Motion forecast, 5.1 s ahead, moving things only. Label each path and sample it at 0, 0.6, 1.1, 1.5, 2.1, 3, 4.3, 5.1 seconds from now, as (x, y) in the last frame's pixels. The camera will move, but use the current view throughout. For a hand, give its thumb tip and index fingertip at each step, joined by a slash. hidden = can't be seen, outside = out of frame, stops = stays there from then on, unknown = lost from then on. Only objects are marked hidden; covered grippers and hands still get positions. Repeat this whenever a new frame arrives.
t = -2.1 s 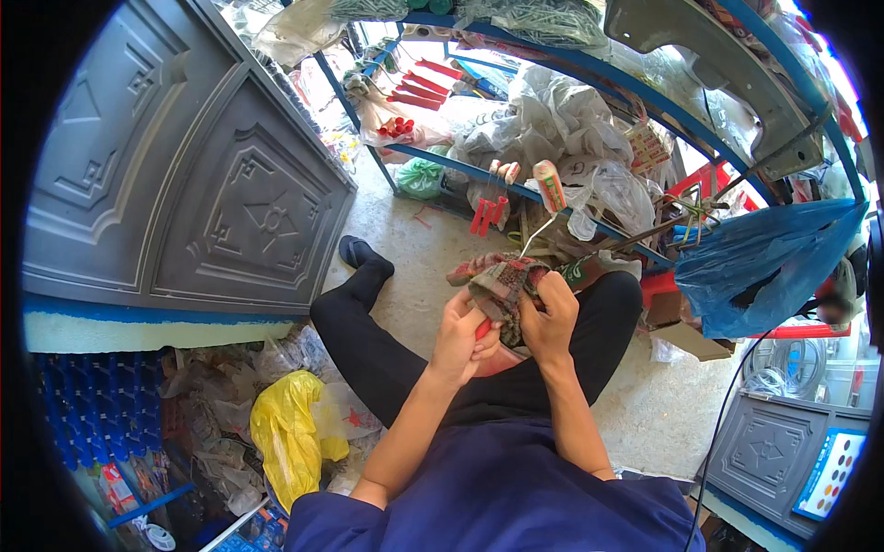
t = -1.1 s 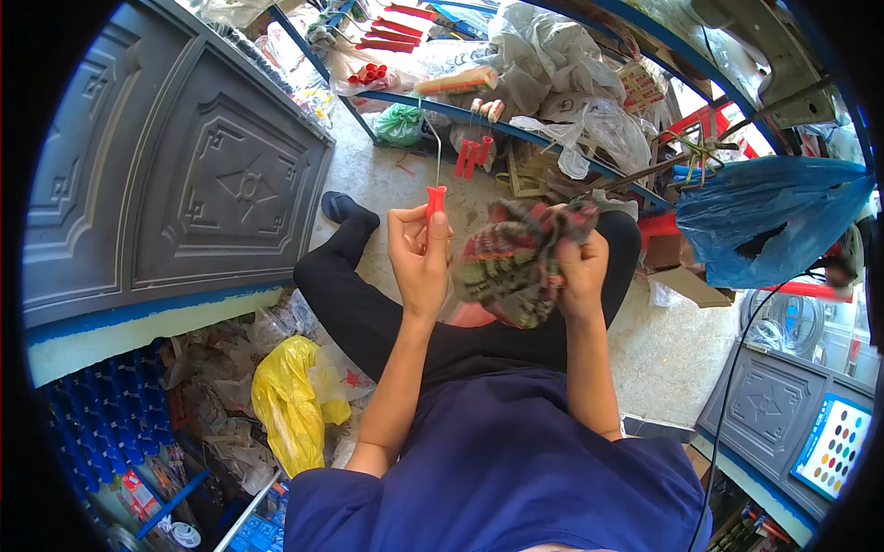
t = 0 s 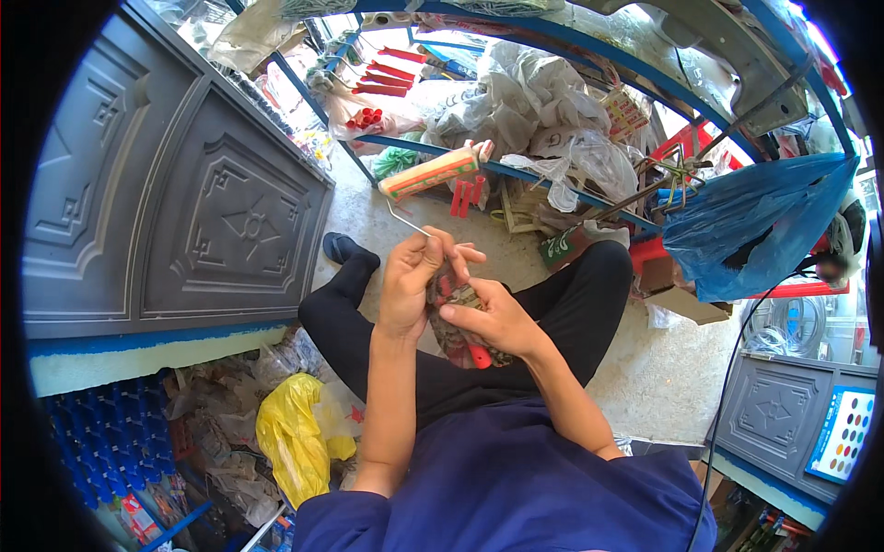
patterned knitted rag: (460, 315) (484, 360) (486, 365) (555, 285) (474, 250) (578, 258) (492, 282) (486, 290)
small red-handled paint roller: (434, 246) (433, 253) (424, 258) (404, 243) (446, 294) (335, 251) (453, 174) (453, 174)
left hand: (437, 235)/(455, 254) (417, 235)/(446, 257) (399, 230)/(448, 246) (399, 228)/(430, 247) (486, 286)/(476, 277) (293, 232)/(322, 239) (442, 168)/(437, 161) (470, 267)/(460, 259)
right hand: (447, 311)/(443, 306) (477, 342)/(453, 325) (477, 344)/(454, 328) (600, 297)/(576, 247) (484, 260)/(492, 228) (601, 246)/(589, 239) (497, 282)/(495, 272) (497, 280)/(495, 274)

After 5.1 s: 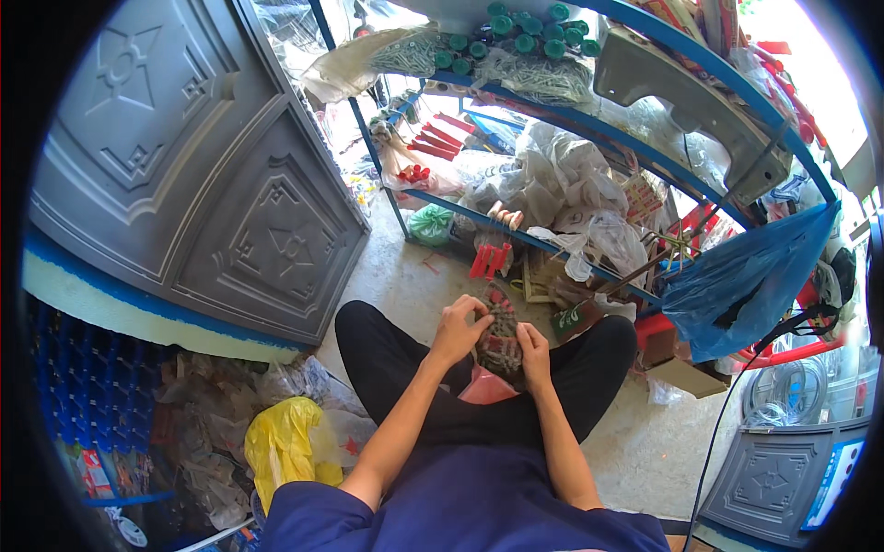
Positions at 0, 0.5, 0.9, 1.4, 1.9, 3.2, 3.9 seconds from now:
patterned knitted rag: (500, 338) (477, 328) (513, 338) (506, 337) (508, 333) (540, 338) (537, 316)
small red-handled paint roller: hidden hidden hidden hidden (356, 225) (511, 352) (513, 313)
left hand: (489, 315)/(482, 307) (536, 363)/(547, 352) (473, 269)/(475, 271) (394, 170)/(386, 184) (352, 219)/(364, 229) (511, 375)/(515, 379) (509, 344)/(506, 341)
right hand: (511, 330)/(510, 326) (501, 347)/(495, 340) (521, 327)/(509, 313) (501, 340)/(498, 320) (511, 321)/(502, 304) (549, 320)/(541, 298) (535, 322)/(535, 301)

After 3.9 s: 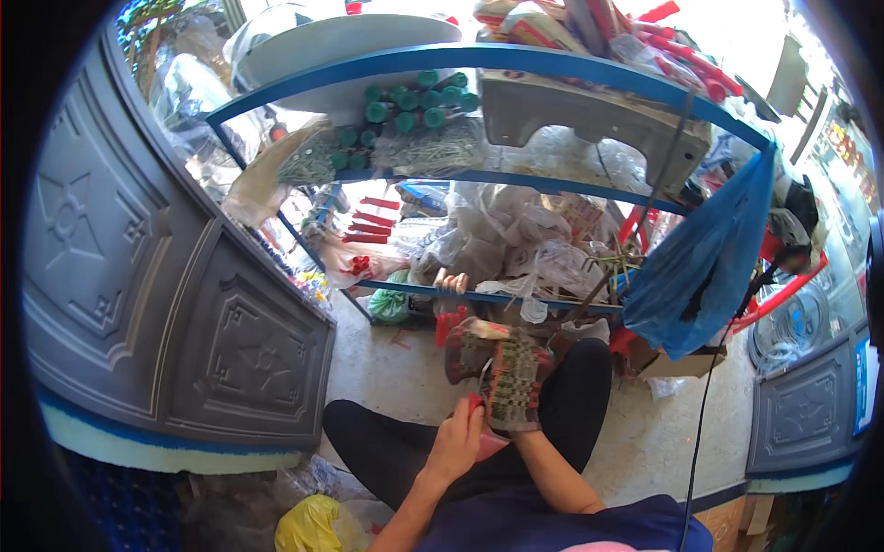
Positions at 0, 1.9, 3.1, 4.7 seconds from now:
patterned knitted rag: (508, 375) (530, 397) (532, 380) (512, 406)
small red-handled paint roller: (478, 386) (441, 348) (458, 360) (436, 366)
left hand: (481, 416)/(479, 413) (443, 380)/(435, 370) (443, 388)/(460, 390) (440, 395)/(435, 391)
right hand: (509, 381)/(502, 363) (536, 396)/(517, 371) (509, 387)/(509, 358) (498, 410)/(489, 382)

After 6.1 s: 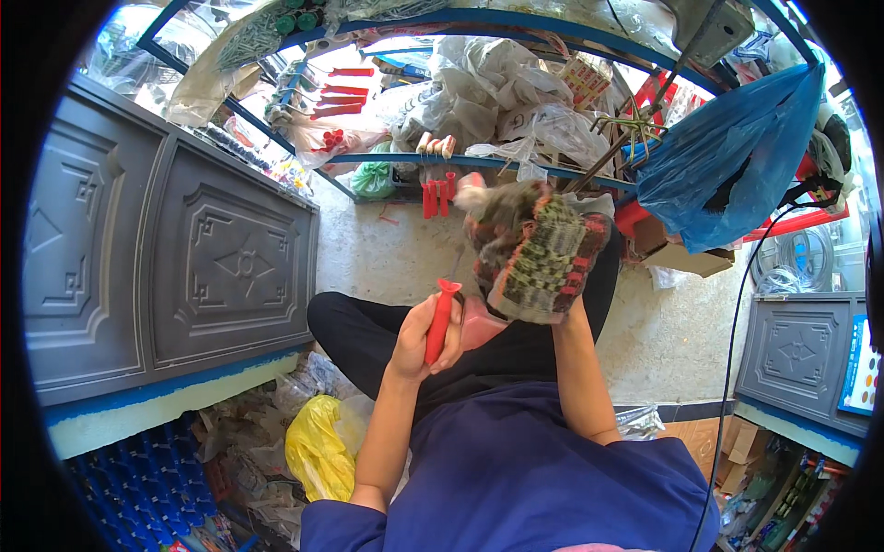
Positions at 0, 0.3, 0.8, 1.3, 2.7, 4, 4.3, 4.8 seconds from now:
patterned knitted rag: (536, 253) (520, 238) (485, 259) (511, 267) (498, 238) (446, 257) (446, 262) (454, 262)
small red-handled paint roller: (452, 276) (457, 310) (428, 298) (449, 289) (415, 284) (435, 242) (440, 250) (451, 260)
left hand: (428, 298)/(456, 320) (441, 328)/(454, 362) (446, 299)/(440, 290) (459, 279)/(454, 276) (430, 274)/(429, 270) (407, 252)/(396, 232) (401, 236)/(407, 225) (413, 256)/(447, 258)
right hand: (564, 242)/(530, 227) (501, 265)/(496, 233) (473, 277)/(461, 243) (498, 264)/(496, 228) (495, 261)/(485, 231) (442, 285)/(431, 254) (454, 283)/(457, 268) (453, 276)/(445, 252)

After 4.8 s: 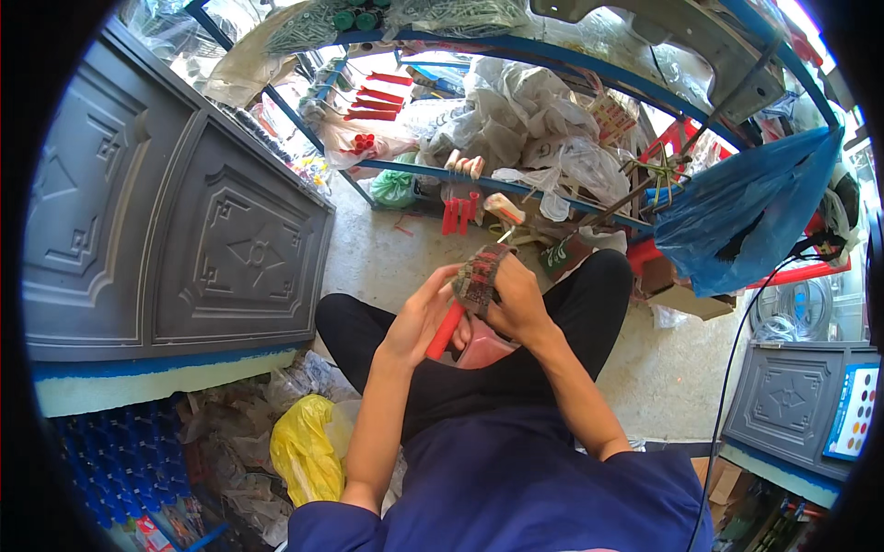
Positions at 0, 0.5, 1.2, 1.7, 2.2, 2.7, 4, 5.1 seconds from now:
patterned knitted rag: (479, 279) (502, 273) (514, 281) (508, 279) (479, 315) (448, 308) (478, 306) (477, 331)
small red-handled paint roller: (477, 276) (480, 265) (471, 247) (542, 256) (539, 243) (534, 264) (532, 237) (561, 259)
left hand: (440, 268)/(472, 274) (457, 293)/(469, 308) (457, 290)/(455, 287) (425, 283)/(436, 282) (417, 314)/(445, 295) (477, 313)/(469, 267) (478, 326)/(474, 292) unknown
right hand: (476, 292)/(472, 268) (488, 286)/(491, 267) (491, 296)/(502, 265) (517, 277)/(516, 254) (540, 262)/(518, 245) (537, 289)/(512, 251) (585, 190)/(555, 203) (611, 206)/(593, 214)

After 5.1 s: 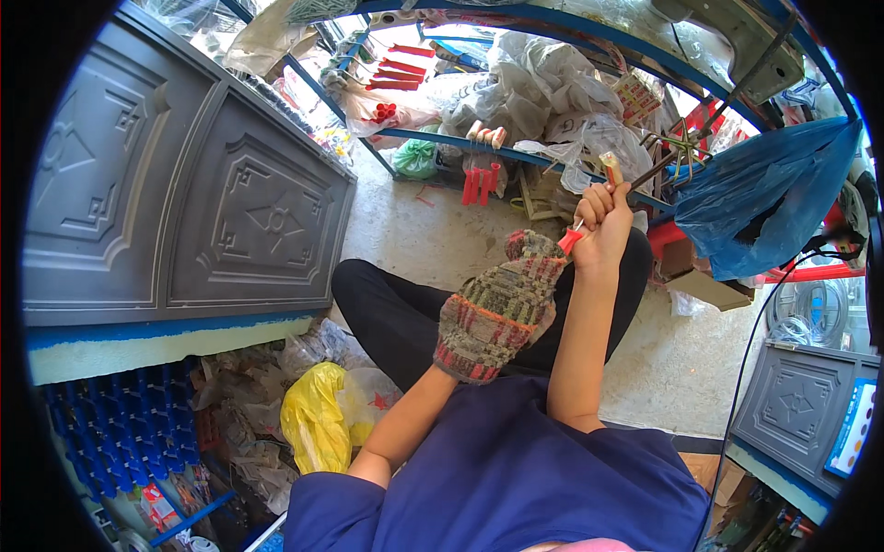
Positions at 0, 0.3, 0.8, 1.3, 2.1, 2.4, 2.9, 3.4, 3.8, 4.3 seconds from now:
patterned knitted rag: (491, 301) (490, 307) (484, 273) (495, 288) (514, 279) (510, 278) (493, 280) (476, 255) (491, 251) (505, 259)
small red-handled paint roller: (577, 232) (594, 230) (620, 230) (616, 228) (613, 209) (614, 212) (592, 210) (516, 211) (526, 211) (562, 204)
right hand: (629, 182)/(610, 188) (658, 195)/(639, 195) (700, 212)/(677, 197) (712, 222)/(681, 209) (661, 185)/(632, 201) (663, 186)/(638, 217) (628, 180)/(605, 195) (528, 182)/(490, 186) (519, 187)/(489, 180) (579, 172)/(560, 176)

